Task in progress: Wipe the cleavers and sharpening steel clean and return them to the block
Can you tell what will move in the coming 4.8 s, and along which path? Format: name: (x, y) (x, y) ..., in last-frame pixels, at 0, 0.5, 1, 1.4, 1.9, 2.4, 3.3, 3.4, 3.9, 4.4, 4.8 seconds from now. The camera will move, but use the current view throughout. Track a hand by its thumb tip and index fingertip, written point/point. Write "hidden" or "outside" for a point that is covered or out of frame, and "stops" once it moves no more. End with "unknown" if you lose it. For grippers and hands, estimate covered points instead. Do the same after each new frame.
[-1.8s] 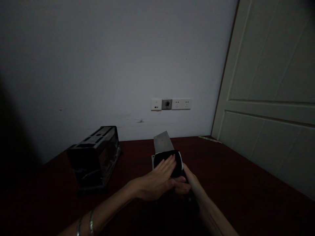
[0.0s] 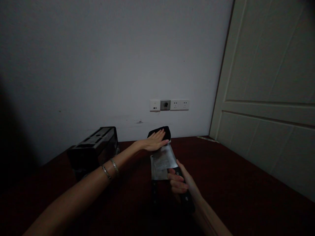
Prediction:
steel cleaver with black handle: (168, 159) (168, 160) (169, 161) (165, 147) (166, 145) (165, 146) (167, 155) (167, 155) (162, 155) (160, 155) (160, 154)
black and white cleaning cloth: (159, 135) (160, 138) (163, 151) (163, 165) (164, 167) (163, 167) (138, 189) (137, 195) (129, 195) stops
left hand: (168, 141)/(165, 133) (169, 146)/(165, 136) (174, 163)/(171, 148) (176, 184)/(176, 162) (173, 185)/(179, 163) (166, 170)/(172, 165) (145, 181)/(148, 180) (147, 193)/(150, 190) (152, 187)/(150, 194) (156, 176)/(160, 204) (156, 169)/(163, 176)
right hand: (174, 161)/(174, 172) (175, 162)/(175, 173) (176, 162)/(175, 173) (177, 163)/(181, 182) (178, 158)/(182, 180) (176, 161)/(176, 177) (175, 156)/(171, 173) (174, 156)/(170, 172) (169, 158)/(163, 173) (163, 157)/(159, 171) (162, 158)/(157, 171)

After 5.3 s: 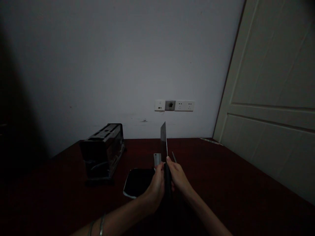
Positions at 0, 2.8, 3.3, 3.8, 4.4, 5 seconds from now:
steel cleaver with black handle: (164, 151) (150, 139) (148, 135) (152, 141) (154, 144) (154, 144)
black and white cleaning cloth: (139, 183) hidden (159, 162) (176, 134) (157, 129) (155, 128)
left hand: (161, 163)/(174, 171) (144, 144)/(146, 156) (142, 140)/(143, 151) (146, 145)/(147, 157) (150, 148)/(150, 161) (150, 148)/(149, 163)

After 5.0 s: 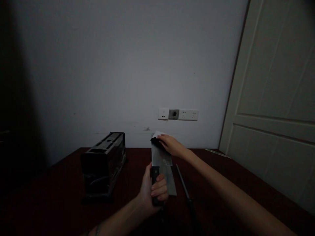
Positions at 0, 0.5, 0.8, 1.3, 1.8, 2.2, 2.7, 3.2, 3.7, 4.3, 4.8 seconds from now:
black and white cleaning cloth: (161, 142) (161, 141) (159, 150) (159, 156) (160, 144) (161, 138) (158, 158) (159, 147) (162, 136) (158, 155) (164, 154)
right hand: (160, 142)/(155, 138) (158, 144)/(152, 138) (158, 156)/(150, 151) (160, 163)/(149, 158) (159, 145)/(150, 143) (159, 139)/(152, 136) (159, 163)/(149, 158) (159, 150)/(151, 147) (162, 138)/(154, 134) (157, 160)/(149, 156) (165, 151)/(159, 148)

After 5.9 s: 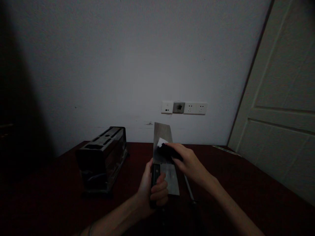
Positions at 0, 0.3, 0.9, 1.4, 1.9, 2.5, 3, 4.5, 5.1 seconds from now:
black and white cleaning cloth: (167, 150) (167, 156) (168, 161) (167, 159) (167, 163) (168, 166) (167, 175) (175, 168) (171, 175)
left hand: (153, 161)/(157, 183) (154, 160)/(156, 182) (152, 162)/(153, 184) (154, 163)/(154, 186) (155, 166)/(156, 189) (156, 168)/(158, 192) (155, 168)/(158, 195) (156, 168)/(158, 198) (156, 170)/(159, 198)
right hand: (174, 156)/(165, 144) (173, 163)/(159, 154) (167, 167)/(161, 165) (164, 166)/(159, 160) (165, 166)/(157, 162) (165, 168)/(160, 166) (165, 173)/(156, 175) (172, 171)/(163, 168) (167, 178)/(160, 179)

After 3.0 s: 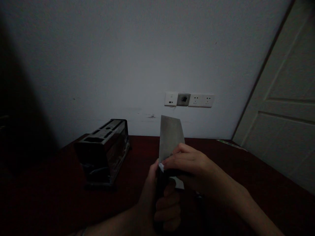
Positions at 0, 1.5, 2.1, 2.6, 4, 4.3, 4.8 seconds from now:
steel cleaver with black handle: (169, 150) (170, 151) (171, 152) (171, 152) (173, 150) (176, 150) (176, 152)
black and white cleaning cloth: (176, 172) (185, 164) (180, 173) (176, 173) (189, 168) (182, 180) (182, 180)
left hand: (160, 163)/(166, 194) (161, 164)/(166, 198) (162, 165)/(167, 198) (161, 164)/(166, 198) (164, 167)/(166, 211) (166, 169)/(167, 216) (165, 169)/(168, 212)
right hand: (173, 170)/(162, 172) (181, 168)/(171, 165) (175, 175)/(167, 177) (172, 175)/(163, 176) (183, 173)/(173, 170) (177, 180)/(165, 179) (178, 182)/(168, 183)

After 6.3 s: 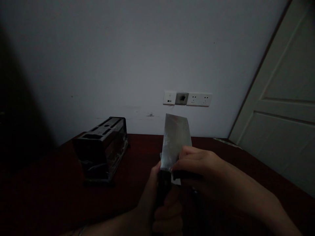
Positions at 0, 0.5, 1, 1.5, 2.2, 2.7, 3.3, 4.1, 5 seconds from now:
black and white cleaning cloth: (186, 175) (190, 175) (192, 173) (193, 178) (183, 177) (187, 179) (187, 178) (188, 171) (183, 178)
left hand: (165, 166)/(165, 206) (165, 166)/(165, 208) (166, 168)/(166, 216) (167, 168)/(166, 214) (165, 167)/(166, 210) (166, 168)/(167, 212) (164, 166)/(165, 211) (162, 165)/(159, 211) (164, 165)/(161, 211)
right hand: (179, 176)/(170, 181) (183, 177)/(172, 181) (185, 177)/(171, 176) (184, 177)/(173, 183) (179, 176)/(171, 183) (179, 178)/(173, 187) (182, 176)/(173, 189) (191, 173)/(176, 176) (179, 174)/(174, 184)

